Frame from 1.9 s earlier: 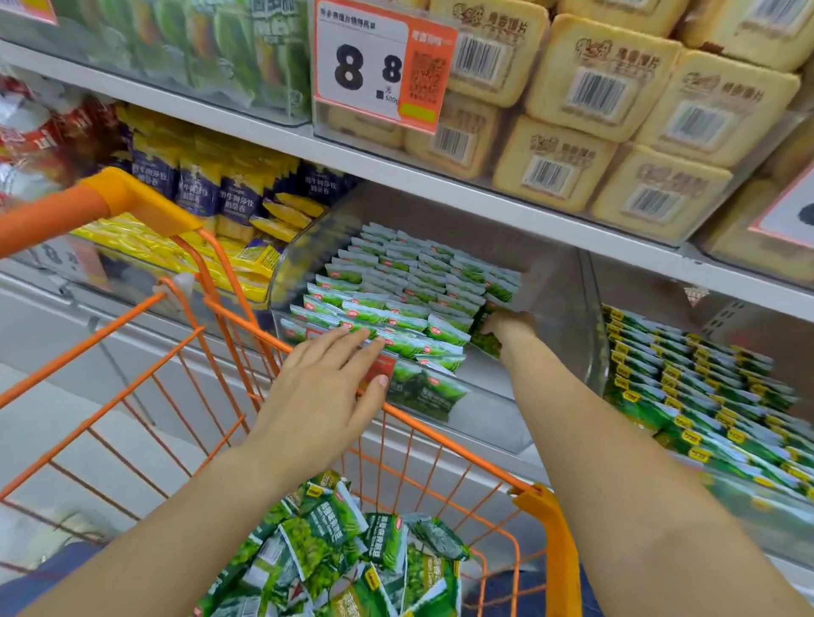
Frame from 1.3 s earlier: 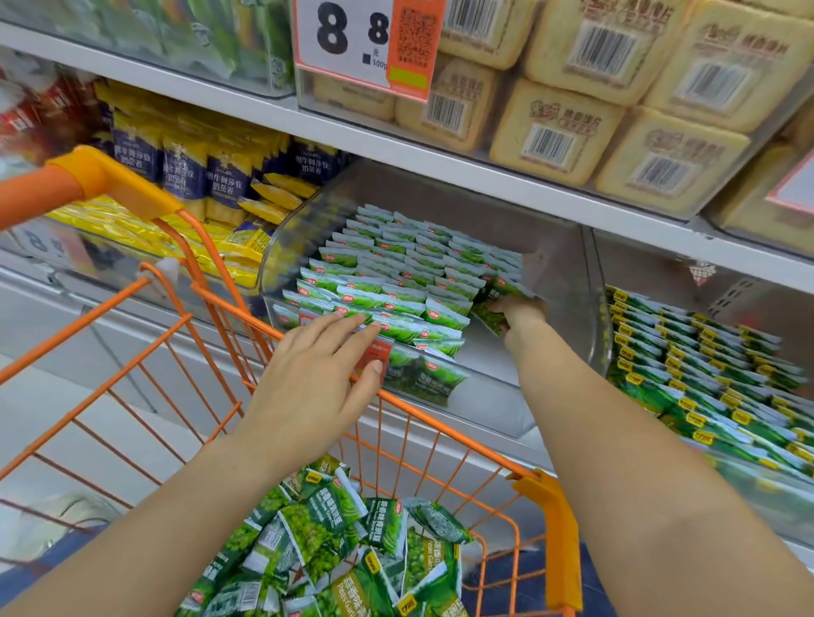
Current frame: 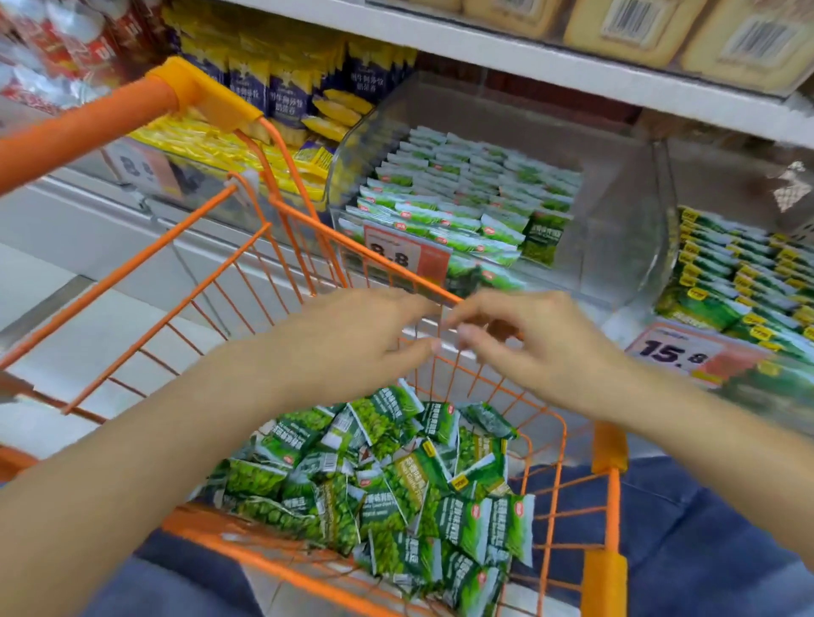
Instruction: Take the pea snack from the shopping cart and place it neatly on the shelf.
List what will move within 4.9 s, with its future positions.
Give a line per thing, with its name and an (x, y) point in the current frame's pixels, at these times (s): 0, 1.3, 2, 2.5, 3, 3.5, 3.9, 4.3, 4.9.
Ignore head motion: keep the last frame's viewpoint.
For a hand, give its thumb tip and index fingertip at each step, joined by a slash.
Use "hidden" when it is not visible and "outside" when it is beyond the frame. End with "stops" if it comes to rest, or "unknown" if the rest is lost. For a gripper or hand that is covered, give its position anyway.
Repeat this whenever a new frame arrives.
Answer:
green pea packet with red logo: (506, 527) (458, 339) (586, 198) (540, 250) (542, 244) stops
left hand: (448, 333)/(443, 302) (464, 345)/(444, 364) (463, 269)/(446, 249) (457, 269)/(442, 252) stops
right hand: (452, 329)/(428, 323) (471, 290)/(472, 289) (576, 213)/(577, 216) (536, 244)/(559, 245) (549, 248)/(572, 227) (533, 258)/(555, 253) (552, 246)/(557, 243) (525, 251)/(544, 247) (552, 251)/(556, 250)

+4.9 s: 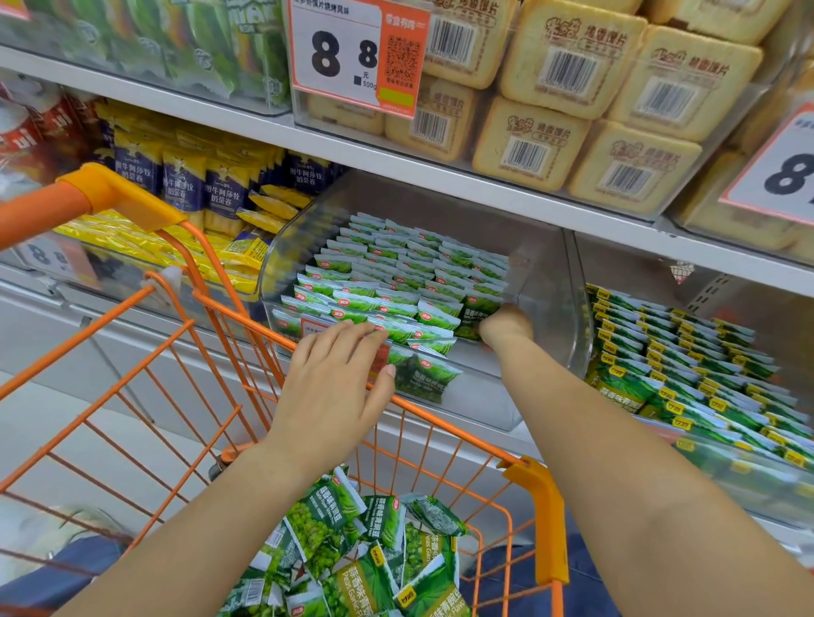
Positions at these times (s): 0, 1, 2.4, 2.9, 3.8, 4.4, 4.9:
green pea packet with red logo: (477, 315) hidden (494, 333) hidden hidden hidden hidden
green pea packet with red logo: hidden outside (431, 421) (476, 315) (475, 324) stops
left hand: (388, 363)/(379, 340) (367, 399)/(367, 348) (431, 417)/(399, 425) (395, 366)/(378, 318) (393, 366)/(376, 322) (399, 363)/(380, 314) (167, 547)/(174, 493)
right hand: (488, 328)/(492, 327) (435, 348)/(414, 319) (423, 431)/(424, 395) (470, 309)/(482, 314) unknown

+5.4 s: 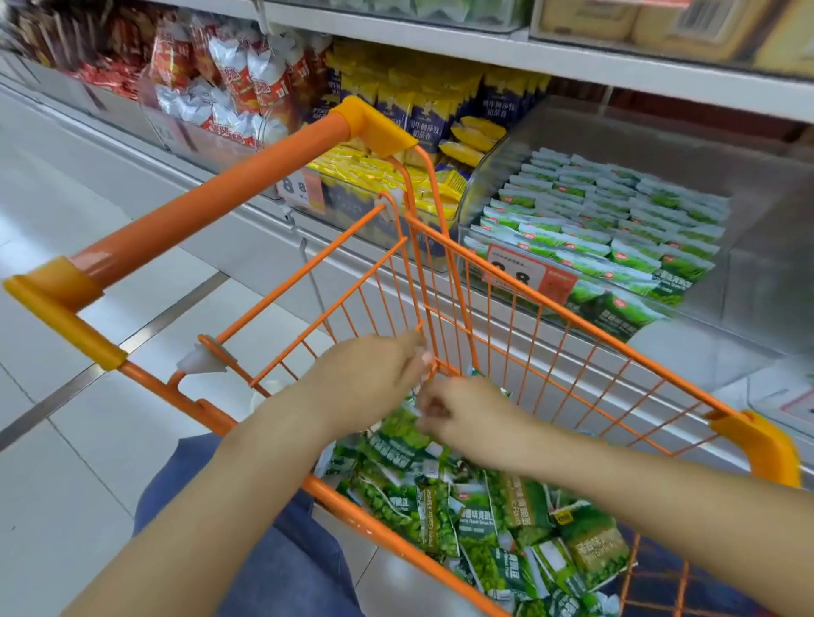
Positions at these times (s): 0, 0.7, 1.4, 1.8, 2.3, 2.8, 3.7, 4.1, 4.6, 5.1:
green pea packet with red logo: (410, 410) (662, 287) (675, 291) (681, 289) (701, 290) (701, 290) (701, 290) hidden hidden hidden
green pea packet with red logo: hidden hidden hidden hidden (543, 426) (553, 429) (758, 251) (678, 294) (672, 306) (672, 306)
left hand: (433, 348)/(428, 331) (647, 268)/(644, 276) (679, 282)/(686, 254) (694, 270)/(680, 240) (541, 370)/(533, 371) (550, 438)/(513, 412) (738, 260)/(728, 224) (664, 293)/(672, 257) (679, 283)/(680, 274) (492, 406)/(476, 389)
right hand: (413, 416)/(426, 418) (664, 283)/(663, 266) (792, 246)/outside (790, 223)/(791, 198) (584, 392)/(575, 394) (611, 372)/(579, 343) outside outside (789, 320)/(772, 311) (627, 479)/(620, 476)

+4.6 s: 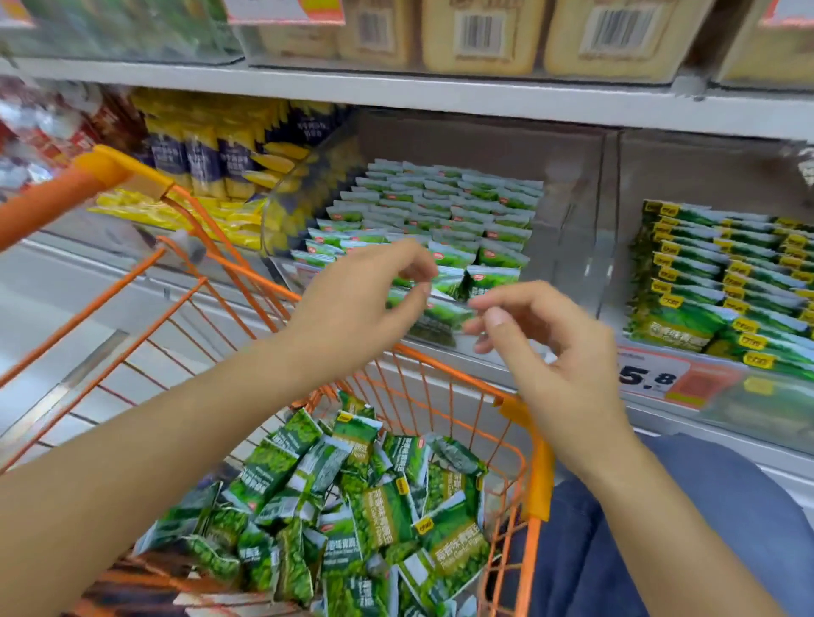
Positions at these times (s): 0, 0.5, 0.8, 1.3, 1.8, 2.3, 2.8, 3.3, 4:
green pea packet with red logo: hidden hidden hidden (308, 414) (333, 358) (496, 241) (490, 280) (490, 275) hidden
left hand: (430, 284)/(435, 273) (326, 433)/(323, 416) (334, 446)/(329, 426) (334, 380)/(329, 397) (342, 337)/(333, 331) (358, 320)/(370, 303) (350, 329)/(364, 316) (358, 327)/(357, 331) (326, 304)/(330, 285)
right hand: (481, 311)/(462, 304) (458, 480)/(463, 476) (457, 499)/(479, 511) (304, 463)/(280, 427) (325, 384)/(327, 351) (489, 249)/(512, 205) (499, 301)/(492, 267) (487, 297)/(499, 266) (356, 301)/(356, 295)

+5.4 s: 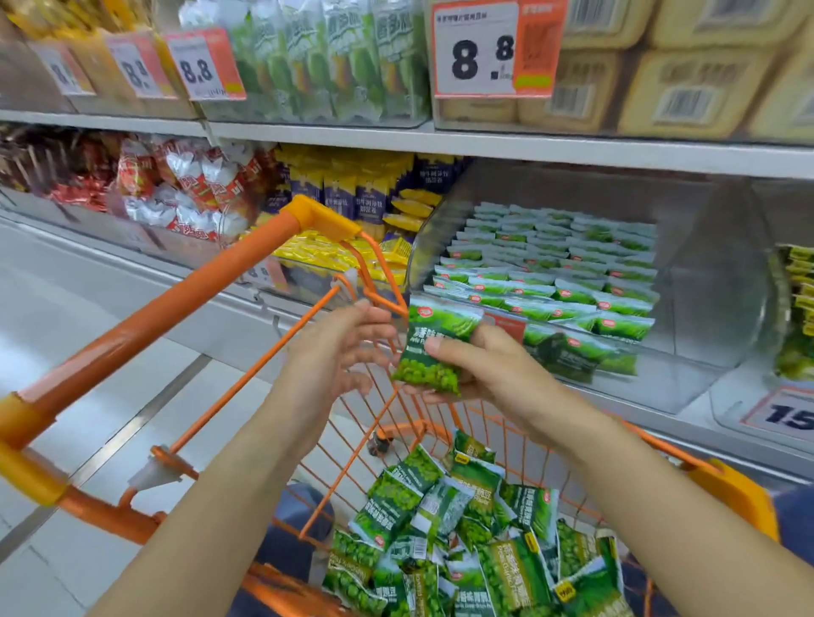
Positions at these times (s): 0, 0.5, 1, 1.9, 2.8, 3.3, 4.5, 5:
green pea packet with red logo: (435, 343) (576, 280) (624, 342) (625, 335) (625, 335) (625, 335) hidden hidden
green pea packet with yellow label: (590, 592) (590, 592) (590, 592) (590, 592) (575, 581) (748, 407) hidden hidden
left hand: (374, 301)/(393, 317) (525, 296)/(517, 280) (525, 334)/(511, 300) (484, 466)/(458, 456) (462, 456)/(444, 446) (723, 414)/(681, 435) (684, 331)/(693, 334) (419, 453)/(402, 453)
right hand: (416, 347)/(419, 358) (545, 263)/(568, 267) (620, 338)/(631, 325) (521, 495)/(526, 480) (554, 548)/(562, 542) (707, 393)/(720, 381) (809, 320)/(796, 321) (486, 477)/(479, 475)

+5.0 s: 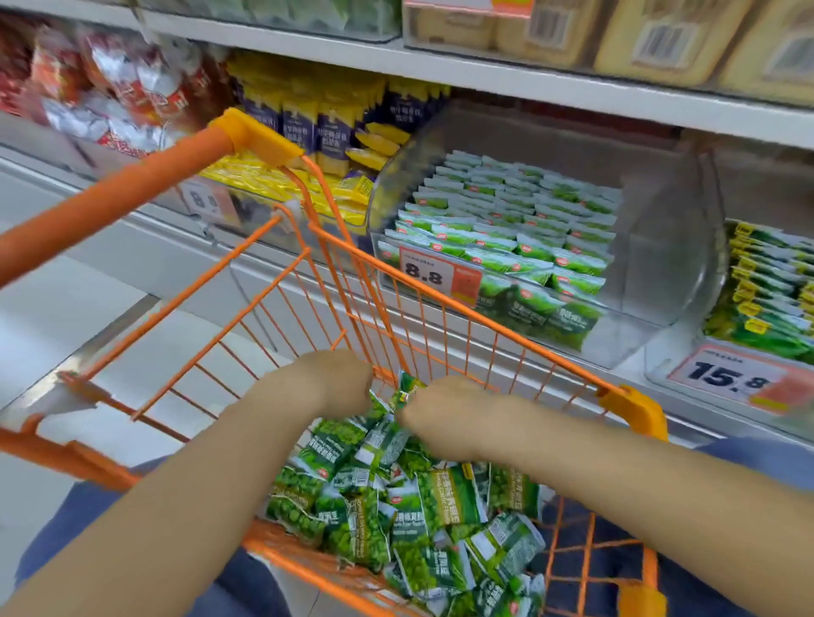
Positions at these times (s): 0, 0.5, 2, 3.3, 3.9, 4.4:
green pea packet with red logo: hidden hidden (620, 269) (570, 278) (564, 276) (578, 267)
left hand: (366, 397)/(350, 397) (369, 380)/(356, 377) (585, 303)/(580, 291) (532, 285)/(529, 285) (513, 270)/(522, 275) (529, 239)/(514, 246)
right hand: (429, 421)/(423, 420) (404, 437)/(377, 419) (644, 261)/(660, 240) (597, 300)/(591, 305) (587, 304)/(587, 309) (618, 210)/(627, 241)

